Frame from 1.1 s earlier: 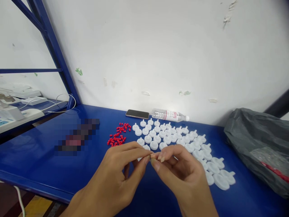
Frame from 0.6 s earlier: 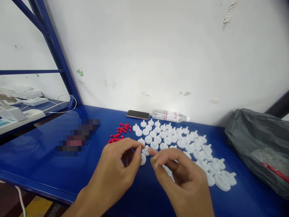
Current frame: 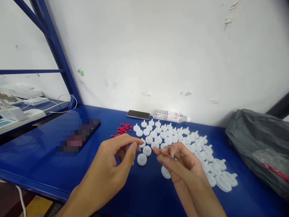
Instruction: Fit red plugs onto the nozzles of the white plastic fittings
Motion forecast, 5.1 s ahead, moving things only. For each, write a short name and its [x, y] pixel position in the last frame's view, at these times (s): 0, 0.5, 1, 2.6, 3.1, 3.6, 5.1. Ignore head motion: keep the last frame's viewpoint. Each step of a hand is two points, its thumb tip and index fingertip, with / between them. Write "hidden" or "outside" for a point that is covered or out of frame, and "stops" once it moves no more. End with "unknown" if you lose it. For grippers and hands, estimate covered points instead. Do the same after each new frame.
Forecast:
white plastic nozzle fitting: [142, 159] [142, 159] [142, 159] [142, 159] [142, 159] [142, 159] [165, 150]
left hand: [138, 143]/[143, 147] [144, 145]/[141, 157] [142, 143]/[133, 170] [141, 143]/[141, 137] [141, 140]/[141, 136] [141, 142]/[144, 141] [116, 135]/[117, 136]
right hand: [162, 153]/[170, 156] [187, 143]/[181, 147] [181, 146]/[183, 154] unknown

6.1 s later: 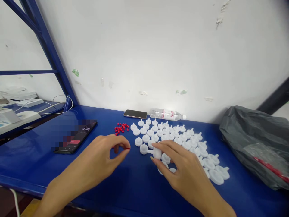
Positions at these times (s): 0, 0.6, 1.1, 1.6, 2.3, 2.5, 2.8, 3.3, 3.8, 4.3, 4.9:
white plastic nozzle fitting: [156, 154] [155, 156] [159, 150] [177, 143] [227, 150] [220, 155] stops
white plastic nozzle fitting: [161, 169] [161, 169] [161, 169] [161, 169] [161, 169] [160, 173] [159, 166] [168, 155] [167, 158] [165, 159] [159, 164]
small red plug: [126, 148] [146, 154] hidden hidden hidden hidden [226, 152] stops
left hand: [128, 148]/[128, 151] [144, 154]/[151, 155] [154, 160]/[166, 160] [139, 144]/[143, 142] [157, 168]/[166, 165] [157, 167]/[161, 172] [155, 162]/[159, 166] [141, 144]/[143, 144] [119, 142]/[121, 144] [119, 144]/[122, 148] [147, 148]/[151, 149]
right hand: [156, 157]/[151, 146] [155, 160]/[149, 147] [157, 164]/[154, 140] [175, 148]/[172, 142] [227, 141]/[221, 145] [223, 146]/[217, 149] [223, 141]/[217, 139] [170, 161]/[165, 147] [171, 165]/[166, 152] [169, 166]/[162, 153] [164, 170]/[158, 158]

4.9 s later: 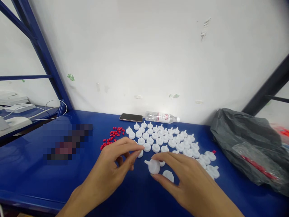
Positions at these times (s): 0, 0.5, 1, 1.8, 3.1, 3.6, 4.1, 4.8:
white plastic nozzle fitting: [154, 166] [156, 161] [154, 159] [150, 166] [221, 168] stops
small red plug: [143, 149] [146, 157] [142, 156] hidden [226, 164] [223, 164] stops
left hand: [140, 151]/[144, 152] [146, 156]/[148, 159] [144, 157]/[144, 167] [138, 166]/[140, 177] [122, 141]/[113, 148] unknown
right hand: [157, 172]/[151, 161] [158, 168]/[151, 155] [158, 167]/[151, 151] [150, 174]/[144, 158] [225, 164]/[221, 159] unknown

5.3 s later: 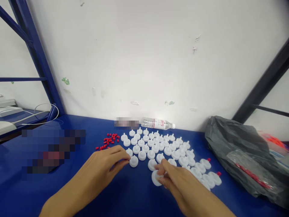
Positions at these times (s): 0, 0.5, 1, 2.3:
white plastic nozzle fitting: [157, 178] [156, 180] [151, 180] [149, 174]
left hand: [127, 160]/[131, 162] [137, 172]/[144, 172] [140, 174]/[146, 179] [139, 178]/[140, 181]
right hand: [162, 177]/[156, 179] [138, 198]/[145, 169] [134, 198]/[141, 172] [149, 183]/[140, 159]

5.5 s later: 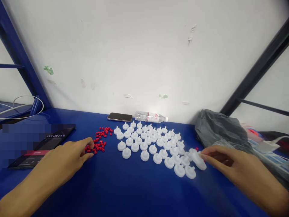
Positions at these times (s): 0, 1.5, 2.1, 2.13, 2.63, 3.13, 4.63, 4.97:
white plastic nozzle fitting: [195, 156] [202, 156] stops
white plastic nozzle fitting: hidden [143, 170] [141, 180] [141, 180] [146, 176] [146, 169] [218, 175] [213, 183]
small red plug: hidden [110, 145] [132, 171] [133, 171] [138, 173] [135, 169] [223, 165] [218, 177]
right hand: [201, 156]/[201, 160] [144, 177]/[139, 161] [134, 189]/[146, 188] [134, 188]/[146, 188] [138, 187]/[144, 179] [138, 179]/[141, 161] [220, 168]/[219, 168] [212, 178]/[213, 182]

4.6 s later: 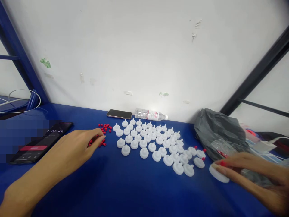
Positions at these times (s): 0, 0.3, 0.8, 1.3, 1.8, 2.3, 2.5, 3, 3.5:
white plastic nozzle fitting: [219, 173] [212, 181] [207, 178] stops
white plastic nozzle fitting: [189, 171] [189, 171] [189, 171] [189, 172] [155, 183] [136, 179] [133, 173] [136, 170] [141, 166]
small red plug: [223, 163] [216, 175] [215, 175] [214, 175] stops
small red plug: hidden hidden hidden hidden hidden [121, 161] [125, 159] [130, 164] [130, 162]
left hand: [103, 137]/[101, 142] [90, 137]/[91, 136] [85, 143]/[85, 148] [83, 149]/[78, 155] [108, 165]/[106, 169] [119, 161]/[122, 164] [124, 160]/[126, 162] [128, 165]/[133, 166] [128, 163]/[134, 163]
right hand: [220, 167]/[218, 166] [209, 176]/[211, 180] [201, 173]/[195, 162] [191, 167]/[191, 173] [157, 179]/[157, 183] [138, 187]/[134, 179] [134, 179]/[130, 169] [136, 175]/[131, 168] [139, 174]/[135, 158]

